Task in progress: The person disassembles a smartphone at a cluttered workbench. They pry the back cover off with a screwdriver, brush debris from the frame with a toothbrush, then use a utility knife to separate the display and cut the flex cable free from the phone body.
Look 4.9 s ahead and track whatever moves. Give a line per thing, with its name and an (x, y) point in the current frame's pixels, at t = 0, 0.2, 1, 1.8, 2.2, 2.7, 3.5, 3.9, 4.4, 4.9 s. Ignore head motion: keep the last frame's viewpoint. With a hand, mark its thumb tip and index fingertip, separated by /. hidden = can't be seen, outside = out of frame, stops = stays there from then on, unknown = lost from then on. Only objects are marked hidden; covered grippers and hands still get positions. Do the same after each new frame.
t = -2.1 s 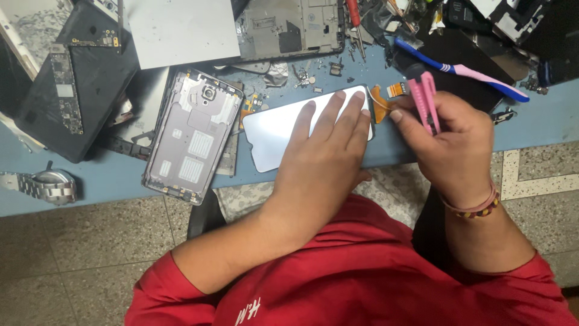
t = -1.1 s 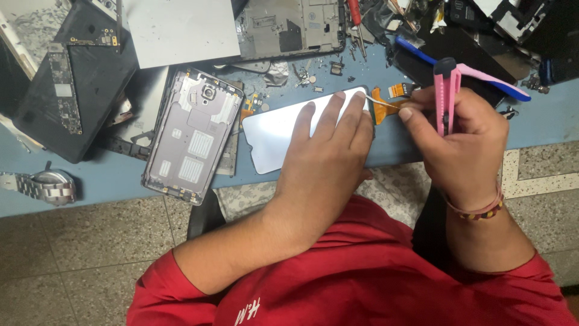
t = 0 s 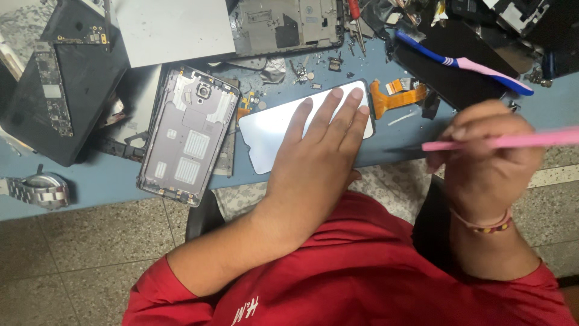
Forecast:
pink utility knife: (507, 141) (475, 192) (445, 200) (442, 155) (428, 168) (412, 173) (426, 168) (411, 178) (434, 174) (425, 196)
right hand: (472, 138)/(458, 134) (417, 155)/(439, 162) (391, 150)/(404, 144) (385, 116)/(395, 109) (375, 124)/(388, 118) (371, 129)/(380, 130) (375, 127)/(385, 125) (371, 134)/(378, 136) (382, 136)/(389, 133) (379, 159)/(384, 158)

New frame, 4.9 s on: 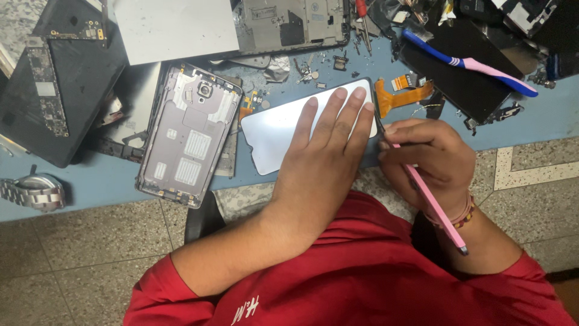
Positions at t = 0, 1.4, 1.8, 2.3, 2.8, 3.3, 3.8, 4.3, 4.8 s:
pink utility knife: (428, 195) (423, 177) (422, 176) (415, 181) (412, 185) (414, 188) (416, 193) (419, 200) (421, 210)
right hand: (381, 157)/(387, 156) (381, 135)/(390, 133) (379, 134)/(389, 132) (377, 141)/(386, 139) (376, 142)/(384, 141) (377, 145)/(385, 143) (380, 148)/(386, 150) (384, 153)/(389, 157) (389, 162)/(391, 165)

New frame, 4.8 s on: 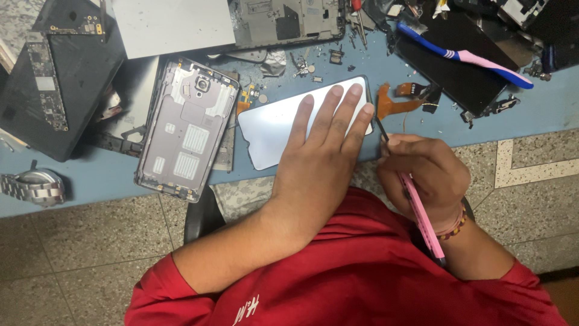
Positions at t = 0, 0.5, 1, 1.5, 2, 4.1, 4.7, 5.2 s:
pink utility knife: (417, 204) (447, 207) (436, 183) (459, 169) (471, 188) (359, 18) (428, 153) (405, 165)
orange flex cable: (401, 103) (401, 103) (401, 103) (416, 102) (394, 160) (297, 181) (338, 136) (349, 132)
left hand: (352, 152)/(365, 103) (347, 153)/(363, 104) (347, 156)/(362, 101) (366, 177)/(364, 100) (377, 144)/(377, 109) (306, 143)/(303, 135) (350, 138)/(340, 83) (331, 135)/(342, 98)
right hand: (385, 157)/(387, 160) (399, 160)/(411, 164) (413, 125)/(423, 107) (423, 100)/(427, 94) (395, 140)/(391, 137) (341, 41)/outside (363, 128)/(365, 117) (362, 126)/(372, 114)

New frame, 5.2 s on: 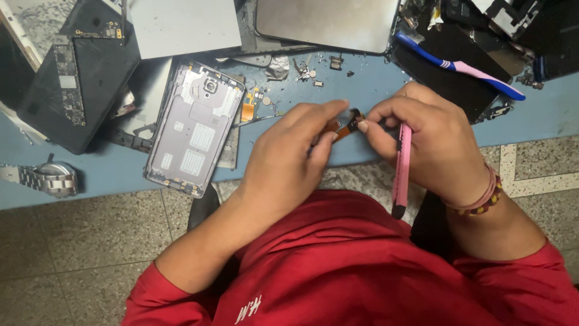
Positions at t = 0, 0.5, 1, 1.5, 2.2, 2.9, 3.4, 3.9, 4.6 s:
pink utility knife: (403, 168) (487, 175) (426, 198) (447, 180) (457, 153) (453, 160) (457, 148) (456, 155) (456, 153)
left hand: (332, 137)/(342, 101) (337, 147)/(348, 125) (348, 153)/(343, 126) (347, 147)/(344, 126) (346, 145)/(344, 124) (346, 144)/(344, 123) (347, 144)/(344, 124) (344, 147)/(337, 133) (346, 145)/(338, 134)
right hand: (361, 130)/(371, 118) (418, 130)/(416, 119) (373, 166)/(384, 161) (387, 151)/(402, 147) (392, 133)/(405, 133) stops

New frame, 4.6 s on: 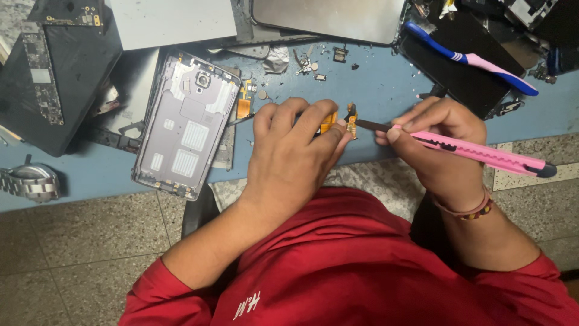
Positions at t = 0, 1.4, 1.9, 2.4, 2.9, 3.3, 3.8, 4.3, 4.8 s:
pink utility knife: (461, 149) (460, 147) (459, 143) (465, 123) (469, 106) (470, 103) (474, 82) (479, 94) (475, 79)
orange flex cable: (340, 121) (340, 120) (348, 122) (350, 116) (352, 114) stops
right hand: (393, 129)/(408, 130) (389, 132)/(403, 132) (389, 124)/(404, 123) (393, 116)/(406, 114) (394, 106)/(403, 101) (394, 108)/(404, 103) (391, 100)/(396, 98) (401, 107)/(409, 103) (396, 100)/(404, 95)

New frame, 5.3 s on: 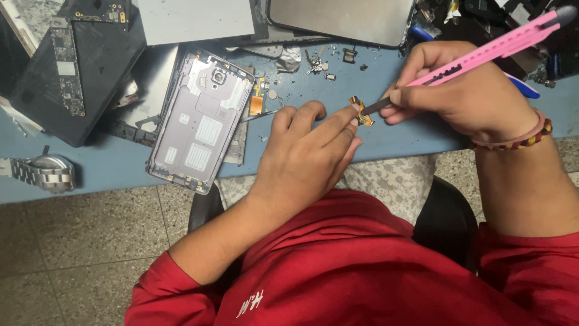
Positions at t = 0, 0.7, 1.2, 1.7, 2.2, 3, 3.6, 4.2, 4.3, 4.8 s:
pink utility knife: (475, 59) (462, 53) (462, 56) (486, 86) (389, 142) (349, 118) (360, 129) (408, 125) (424, 118) (520, 98)
orange flex cable: (361, 112) (363, 119) (364, 122) (364, 119) (358, 102) (353, 93) (357, 103) (361, 105) (360, 104) (356, 109)
left hand: (356, 143)/(352, 123) (355, 141)/(351, 121) (356, 141)/(352, 122) (356, 141)/(352, 119) (352, 144)/(350, 107) (354, 140)/(346, 111) (352, 139)/(351, 108) (351, 142)/(351, 109) (353, 140)/(349, 108) (352, 141)/(348, 115)
right hand: (397, 91)/(402, 92) (393, 92)/(400, 93) (393, 98)/(398, 98) (409, 105)/(415, 100) (383, 115)/(377, 106) (356, 118)/(369, 100) (366, 133)/(382, 110) (410, 122)/(424, 108) (420, 113)/(437, 102) (490, 85)/(457, 104)

